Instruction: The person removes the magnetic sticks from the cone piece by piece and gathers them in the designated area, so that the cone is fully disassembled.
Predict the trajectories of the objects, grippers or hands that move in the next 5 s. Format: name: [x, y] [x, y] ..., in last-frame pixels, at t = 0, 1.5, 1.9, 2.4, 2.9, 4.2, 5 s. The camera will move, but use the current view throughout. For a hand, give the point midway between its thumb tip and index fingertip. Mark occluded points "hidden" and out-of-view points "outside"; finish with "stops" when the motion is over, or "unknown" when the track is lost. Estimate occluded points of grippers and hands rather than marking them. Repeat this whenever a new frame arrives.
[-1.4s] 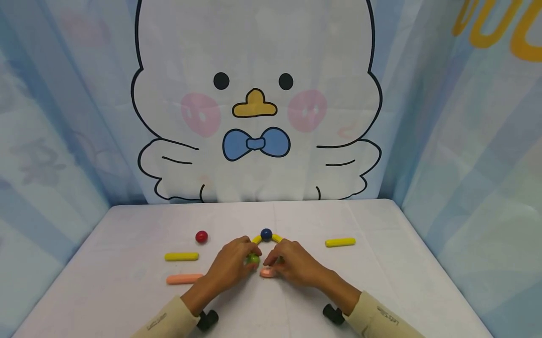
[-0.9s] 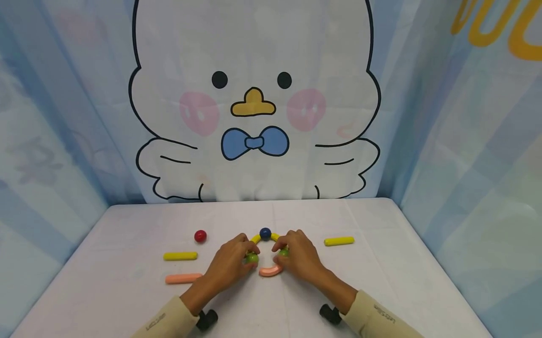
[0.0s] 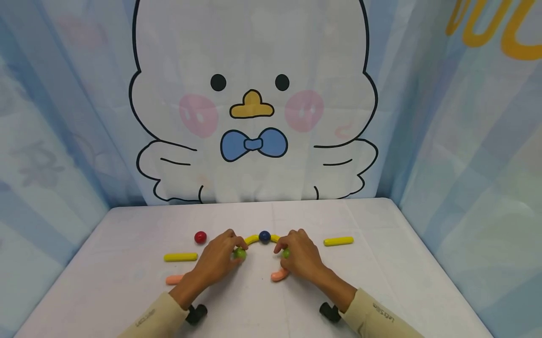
curved orange magnetic stick: [280, 275] [298, 274] [299, 270] [299, 269] [301, 275] [339, 267] [339, 265]
green magnetic ball: [285, 253] [290, 250] [290, 252] [290, 250] [289, 251] [281, 255] [273, 255]
green magnetic ball: [240, 253] hidden [234, 243] [234, 243] [234, 243] [239, 237] [248, 228]
dark blue magnetic ball: [264, 237] [264, 237] [264, 236] [263, 234] [263, 234] [267, 231] [276, 229]
curved yellow magnetic stick: [252, 239] [251, 235] [247, 235] [247, 235] [247, 235] [253, 230] [262, 224]
left hand: [247, 254] [256, 245] [280, 250] [296, 251] [295, 251] [289, 256] [280, 255]
right hand: [281, 257] [289, 250] [295, 255] [297, 259] [298, 264] [336, 257] [328, 250]

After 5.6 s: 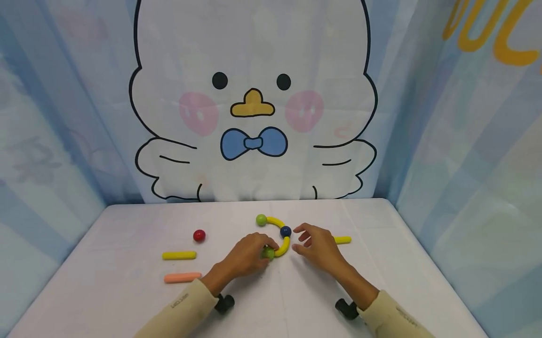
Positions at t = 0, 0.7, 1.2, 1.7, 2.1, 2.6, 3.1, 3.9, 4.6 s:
green magnetic ball: [268, 253] [269, 256] [254, 257] [233, 249] [211, 241] [187, 234] [178, 237] stops
left hand: [276, 255] [277, 257] [262, 259] [240, 250] [218, 241] [194, 232] [186, 237] [219, 229] [272, 234]
right hand: [294, 239] [282, 235] stops

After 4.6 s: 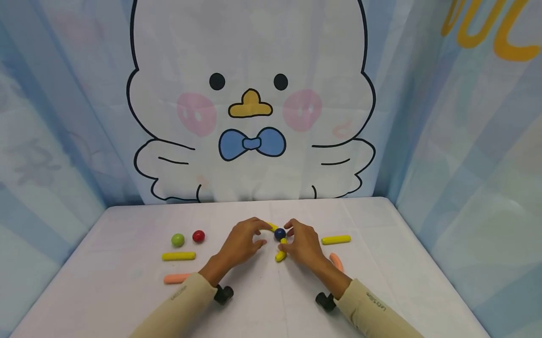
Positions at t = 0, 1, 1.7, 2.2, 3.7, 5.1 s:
green magnetic ball: hidden hidden [251, 220] [255, 218] [266, 217] [275, 225]
dark blue magnetic ball: [280, 234] [279, 234] [273, 238] [269, 239] [263, 238] [264, 246]
curved yellow magnetic stick: [283, 251] [285, 254] [308, 247] [330, 250] [355, 263] [356, 261]
curved yellow magnetic stick: [272, 226] [274, 230] [270, 230] [269, 230] [271, 227] [277, 240]
left hand: [271, 235] [280, 232] [280, 238] [280, 237] [272, 237] [273, 247]
right hand: [282, 237] [284, 245] [307, 239] [327, 241] [347, 244] [277, 227]

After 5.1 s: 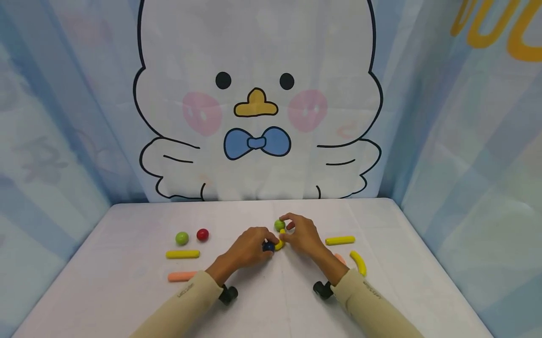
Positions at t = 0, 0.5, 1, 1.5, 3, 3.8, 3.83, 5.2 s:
dark blue magnetic ball: [268, 246] [265, 249] [253, 247] [229, 233] [207, 219] [202, 224] stops
curved yellow magnetic stick: [281, 240] [281, 242] [280, 241] [280, 242] [281, 242] [280, 243] [280, 244] [299, 248]
left hand: [277, 247] [275, 251] [262, 249] [238, 233] [215, 216] [267, 226] [268, 226] [276, 229]
right hand: [281, 227] [279, 227] [278, 227] [278, 228] [277, 229] [277, 231] [278, 232] [295, 241]

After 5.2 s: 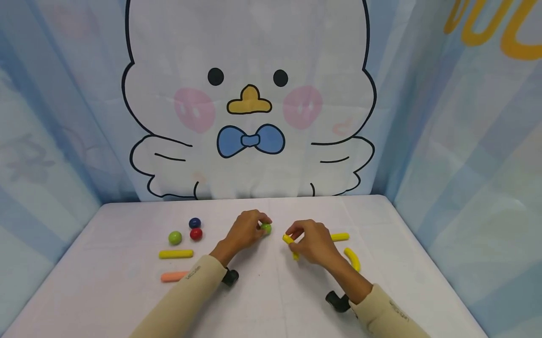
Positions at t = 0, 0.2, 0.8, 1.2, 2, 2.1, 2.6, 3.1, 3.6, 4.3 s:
green magnetic ball: [266, 229] [266, 229] [266, 229] [265, 229] [261, 235] [257, 235] [232, 231] [204, 220] [187, 213] [183, 220]
curved yellow magnetic stick: [293, 246] [306, 244] [349, 243] [364, 251] [367, 255] stops
left hand: [270, 227] [270, 227] [270, 228] [270, 228] [266, 234] [263, 235] [237, 232] [208, 220] [192, 212] [187, 219]
right hand: [289, 240] [302, 237] [345, 238] [360, 244] [362, 249] stops

